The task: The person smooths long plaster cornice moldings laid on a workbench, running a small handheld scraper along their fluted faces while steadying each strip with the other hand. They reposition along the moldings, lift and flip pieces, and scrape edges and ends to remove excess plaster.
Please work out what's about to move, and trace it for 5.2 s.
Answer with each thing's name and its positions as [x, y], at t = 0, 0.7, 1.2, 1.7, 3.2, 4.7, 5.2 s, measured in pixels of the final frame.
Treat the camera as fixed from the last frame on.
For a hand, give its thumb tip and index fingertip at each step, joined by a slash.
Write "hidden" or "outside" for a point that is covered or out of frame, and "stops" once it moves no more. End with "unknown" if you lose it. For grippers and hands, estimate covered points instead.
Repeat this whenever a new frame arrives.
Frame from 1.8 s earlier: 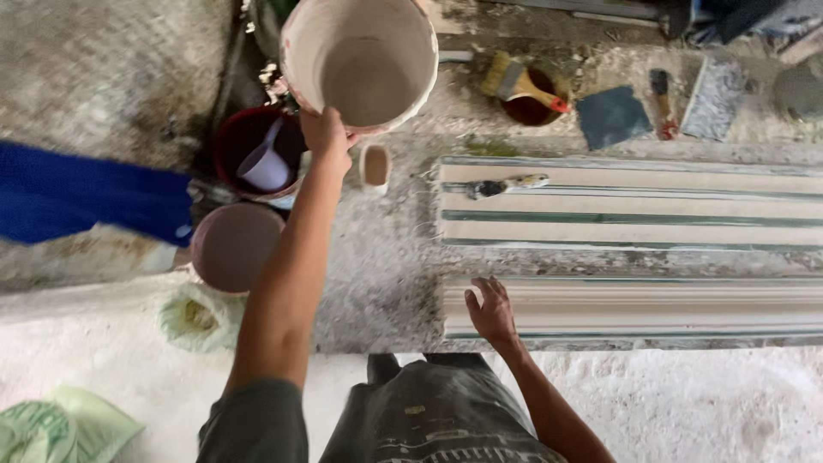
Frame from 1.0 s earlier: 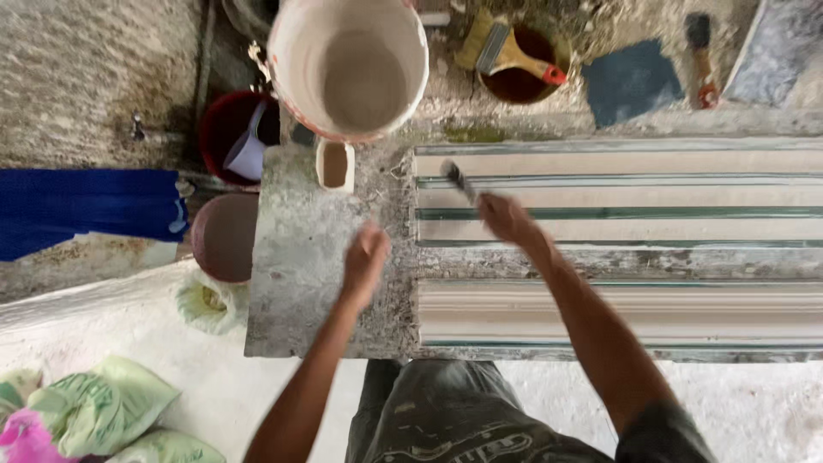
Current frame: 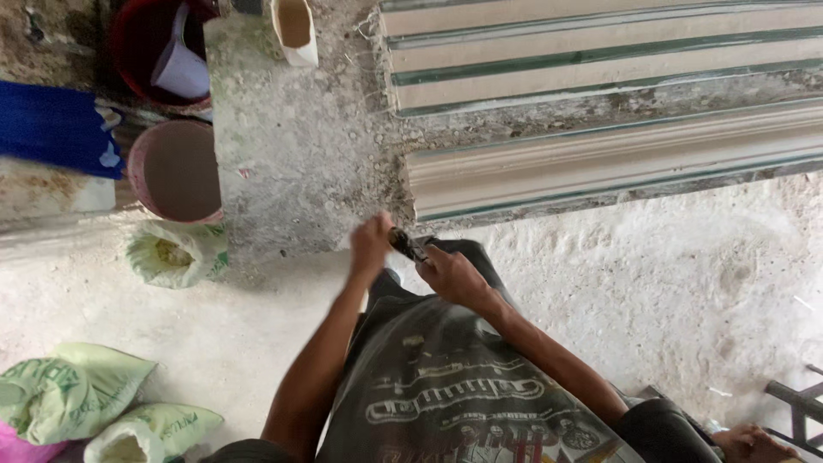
small knife-like scraper: [414, 251] [462, 212] [440, 207] [405, 206] [419, 204] [447, 252] [528, 239]
left hand: [380, 212]/[386, 222] [411, 222]/[404, 205] [396, 215]/[395, 197] [394, 212]/[390, 206] [390, 207]/[391, 192] [422, 230]/[447, 192] [415, 235]/[444, 196]
right hand: [419, 267]/[424, 265] [465, 220]/[471, 216] [456, 214]/[427, 204] [420, 209]/[422, 204] [432, 216]/[426, 203] [451, 233]/[454, 232] [549, 214]/[537, 217]

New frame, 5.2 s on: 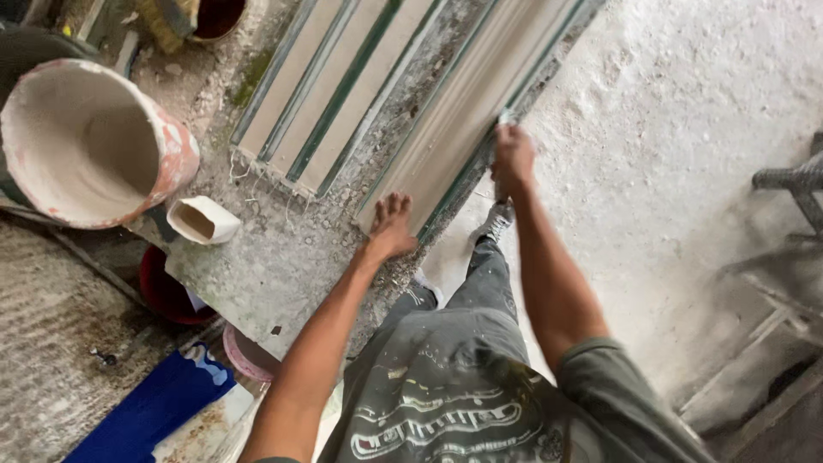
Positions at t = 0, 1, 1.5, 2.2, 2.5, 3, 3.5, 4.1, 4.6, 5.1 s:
small knife-like scraper: [502, 154] [541, 115] [563, 65] [553, 85] outside outside outside outside outside outside
left hand: [418, 239]/[411, 187] [514, 73]/[507, 34] [542, 21]/outside [539, 32]/outside [543, 29]/outside [541, 29]/[527, 0] outside outside outside outside
right hand: [496, 117]/[493, 128] [538, 72]/[534, 84] [564, 27]/[556, 38] [555, 37]/[569, 20] outside outside outside outside outside outside

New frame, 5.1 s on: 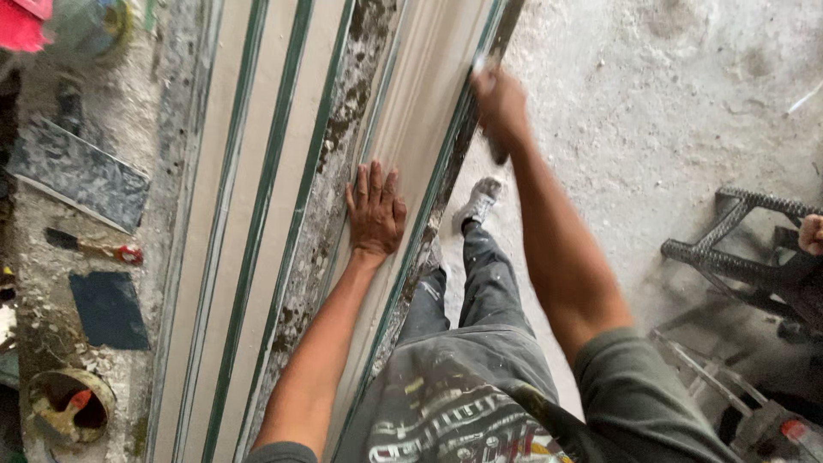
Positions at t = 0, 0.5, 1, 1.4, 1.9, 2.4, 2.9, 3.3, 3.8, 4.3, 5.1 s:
small knife-like scraper: [490, 113] [490, 96] [491, 78] outside outside outside outside outside outside outside outside
left hand: [403, 194]/[395, 159] [442, 66]/[434, 17] outside outside outside outside outside outside outside outside outside
right hand: [470, 68]/[472, 84] [472, 38]/[491, 22] [478, 40]/[484, 35] outside outside outside outside outside outside outside outside

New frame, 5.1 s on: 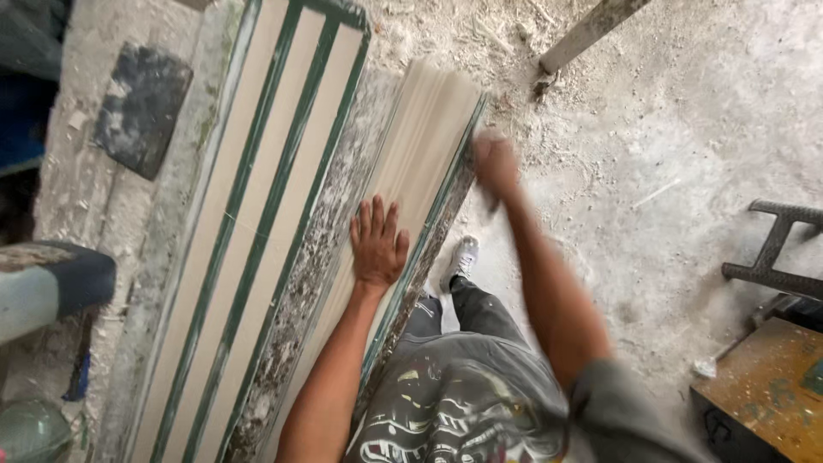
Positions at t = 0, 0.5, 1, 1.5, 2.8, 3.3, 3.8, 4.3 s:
small knife-like scraper: [487, 174] [492, 152] [413, 311] [432, 282] [500, 161] [521, 148] [503, 129] [493, 119]
left hand: [408, 226]/[396, 193] [402, 225]/[398, 194] [393, 226]/[396, 202] [395, 225]/[396, 205] [393, 233]/[391, 214] [394, 232]/[391, 214] [417, 220]/[390, 193] [481, 125]/[399, 105]
right hand: [465, 131]/[466, 154] [485, 103]/[474, 124] [415, 250]/[427, 242] [436, 223]/[437, 232] [493, 131]/[484, 148] [519, 121]/[505, 133] [485, 95]/[483, 90] [490, 114]/[482, 120]

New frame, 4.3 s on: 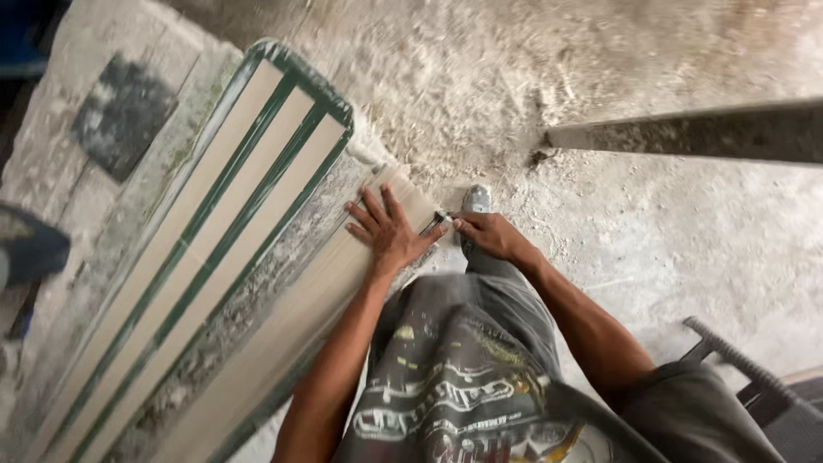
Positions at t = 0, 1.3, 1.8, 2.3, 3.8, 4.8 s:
small knife-like scraper: [460, 224] [456, 219] [433, 203] [432, 199] [385, 89] [391, 87]
left hand: [446, 229]/[380, 182] [427, 243]/[375, 185] [423, 238]/[372, 179] [427, 232]/[375, 173] [357, 175]/[321, 166] [351, 175]/[316, 166]
right hand: [457, 223]/[453, 216] [446, 210]/[442, 207] [436, 202]/[431, 199] [419, 187]/[426, 193] [364, 86]/[365, 73] [375, 95]/[376, 90]

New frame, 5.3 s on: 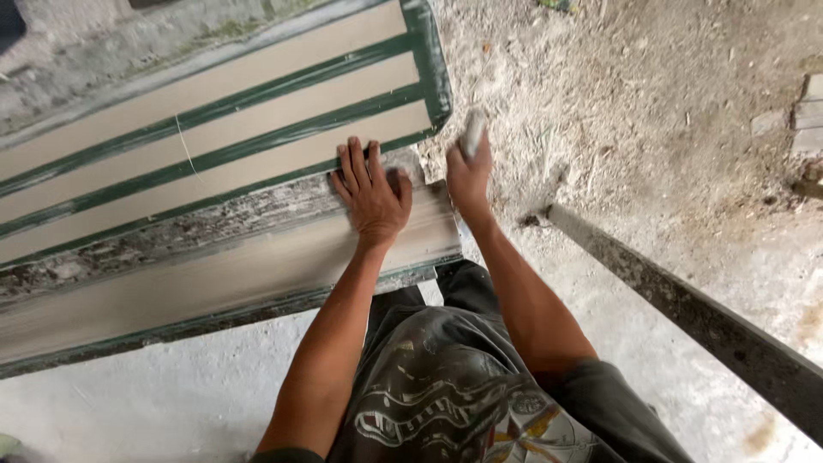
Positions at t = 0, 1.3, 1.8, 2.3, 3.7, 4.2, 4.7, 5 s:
small knife-like scraper: [467, 148] [474, 246] [475, 246] [466, 215] [463, 138] [422, 164] [530, 227] [505, 242]
left hand: [400, 172]/[372, 142] [443, 207]/[409, 159] [463, 233]/[419, 166] [448, 247]/[418, 169] [442, 221]/[404, 158] [422, 225]/[363, 175] [420, 235]/[380, 177] [414, 245]/[380, 185]
right hand: [475, 124]/[491, 101] [464, 258]/[479, 233] [469, 231]/[465, 224] [470, 231]/[463, 216] [468, 140]/[459, 129] [443, 171]/[439, 154] [500, 206]/[505, 206] [485, 222]/[487, 212]

